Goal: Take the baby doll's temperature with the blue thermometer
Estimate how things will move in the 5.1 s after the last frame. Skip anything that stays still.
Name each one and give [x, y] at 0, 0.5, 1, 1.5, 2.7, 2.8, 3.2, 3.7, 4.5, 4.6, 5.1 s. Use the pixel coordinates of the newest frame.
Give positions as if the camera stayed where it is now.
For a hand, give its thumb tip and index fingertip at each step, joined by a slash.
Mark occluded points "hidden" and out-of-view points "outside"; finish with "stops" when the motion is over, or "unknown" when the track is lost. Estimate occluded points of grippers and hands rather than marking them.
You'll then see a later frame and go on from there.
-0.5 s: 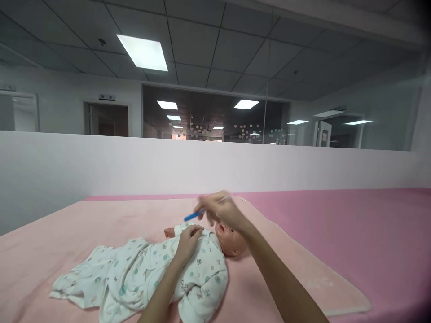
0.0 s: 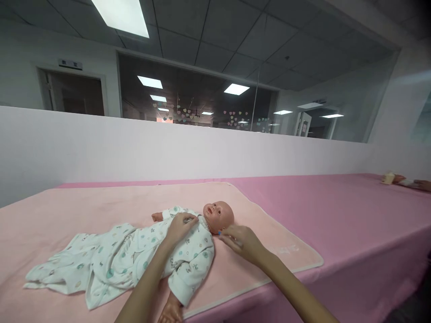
blue-capped thermometer: [226, 236] [228, 246] [233, 252] stops
left hand: [196, 220]/[199, 221] [193, 224]/[196, 223] [193, 223]/[195, 220] [196, 218]/[197, 220] [179, 235]/[184, 228] [178, 233]/[183, 227] [181, 231]/[180, 226] [182, 232]/[184, 229] [180, 230]/[184, 223] [181, 230]/[184, 224] [181, 230]/[178, 233]
right hand: [223, 235]/[226, 245] [231, 243]/[218, 239] [197, 224]/[187, 212] [196, 224]/[189, 213] [184, 234]/[182, 231] [184, 235]/[182, 232] [185, 232]/[183, 233] [186, 230]/[184, 232] stops

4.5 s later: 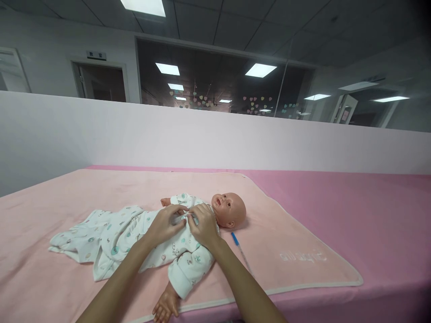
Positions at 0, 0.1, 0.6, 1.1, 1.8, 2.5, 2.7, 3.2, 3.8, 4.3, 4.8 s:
blue-capped thermometer: [241, 251] [241, 251] [241, 251] [241, 251] [241, 251] [241, 251] [241, 251] [241, 251] [241, 251] [245, 254] [233, 235]
left hand: [185, 219]/[189, 212] [185, 218]/[189, 212] [186, 218]/[183, 221] [185, 218]/[184, 219] [186, 218]/[187, 221] [165, 229]/[164, 232] [164, 228]/[163, 232] [166, 228]/[166, 229] [159, 218]/[157, 222] [195, 208]/[196, 212] [181, 196]/[184, 200]
right hand: [191, 215]/[189, 217] [191, 216]/[190, 217] [192, 216]/[190, 219] [191, 216]/[190, 218] [191, 216]/[190, 218] [192, 215]/[191, 218] [192, 215]/[190, 218] [194, 214]/[191, 217] [244, 257]/[240, 249] [259, 274]/[258, 272] [250, 248]/[252, 250]

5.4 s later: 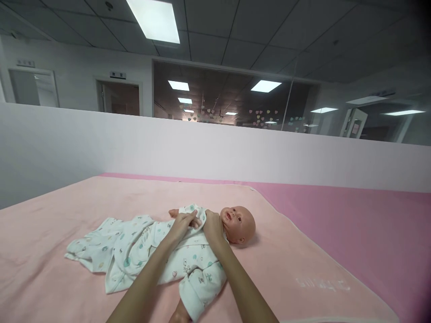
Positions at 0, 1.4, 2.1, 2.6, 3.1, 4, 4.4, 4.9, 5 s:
left hand: [199, 211]/[201, 224] [193, 220]/[189, 212] [192, 219]/[189, 212] [192, 219]/[189, 212] [192, 218]/[189, 212] [192, 217]/[188, 211] [192, 217]/[188, 212] [188, 218]/[188, 212] [188, 218]/[188, 212]
right hand: [206, 219]/[204, 222] [242, 203]/[238, 211] [245, 210]/[237, 212] [245, 212]/[240, 202] [244, 212]/[237, 213] [245, 211]/[238, 213] [247, 211]/[241, 205] [246, 211]/[240, 206] [246, 210]/[241, 202]

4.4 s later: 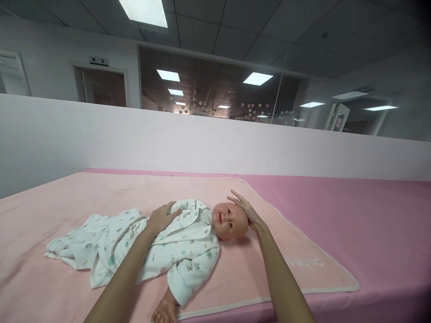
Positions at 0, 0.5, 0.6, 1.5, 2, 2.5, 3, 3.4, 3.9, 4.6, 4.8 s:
blue-capped thermometer: hidden hidden hidden hidden hidden hidden [205, 195] [190, 200] [194, 200] [248, 255] [247, 254]
left hand: [181, 209]/[178, 204] [178, 210]/[178, 204] [177, 210]/[178, 204] [174, 198]/[173, 191] [188, 206]/[190, 213] [183, 200]/[188, 209] [193, 214]/[192, 223] [173, 196]/[178, 199] [178, 202]/[182, 206] [209, 241]/[213, 218] [206, 231]/[207, 213]
right hand: [235, 200]/[229, 195] [234, 200]/[228, 196] [234, 200]/[230, 192] [238, 198]/[234, 199] [224, 204]/[221, 200] [192, 208]/[193, 215] [220, 191]/[217, 191] [202, 197]/[202, 198] [200, 193]/[190, 200] [255, 261]/[254, 265] [243, 252]/[241, 246]

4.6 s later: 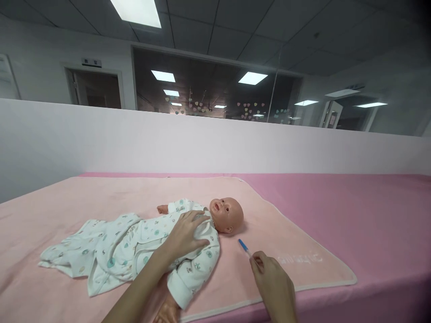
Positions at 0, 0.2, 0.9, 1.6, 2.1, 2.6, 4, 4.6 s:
left hand: [208, 242]/[213, 218] [206, 232]/[206, 213] [195, 219]/[203, 213] [197, 218]/[201, 214] [194, 217]/[202, 213] [193, 217]/[197, 222] [195, 218]/[200, 219] [179, 204]/[180, 200]
right hand: [256, 259]/[254, 263] [243, 251]/[241, 245] [203, 218]/[196, 216] [203, 218]/[197, 216] [204, 217]/[197, 216] [203, 218]/[197, 218] [203, 220]/[196, 218] [200, 221]/[191, 217]

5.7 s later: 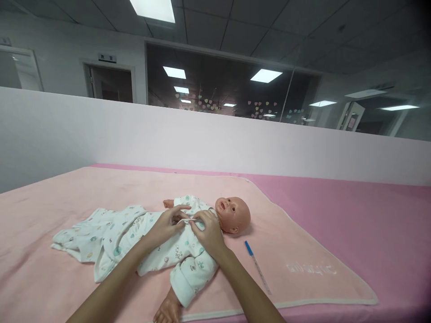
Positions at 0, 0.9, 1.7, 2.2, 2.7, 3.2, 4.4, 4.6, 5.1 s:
left hand: [186, 222]/[193, 207] [188, 223]/[192, 218] [186, 220]/[190, 210] [187, 221]/[189, 211] [188, 219]/[188, 211] [186, 220]/[190, 221] [185, 220]/[190, 220] [186, 219]/[188, 222] [186, 216]/[185, 224]

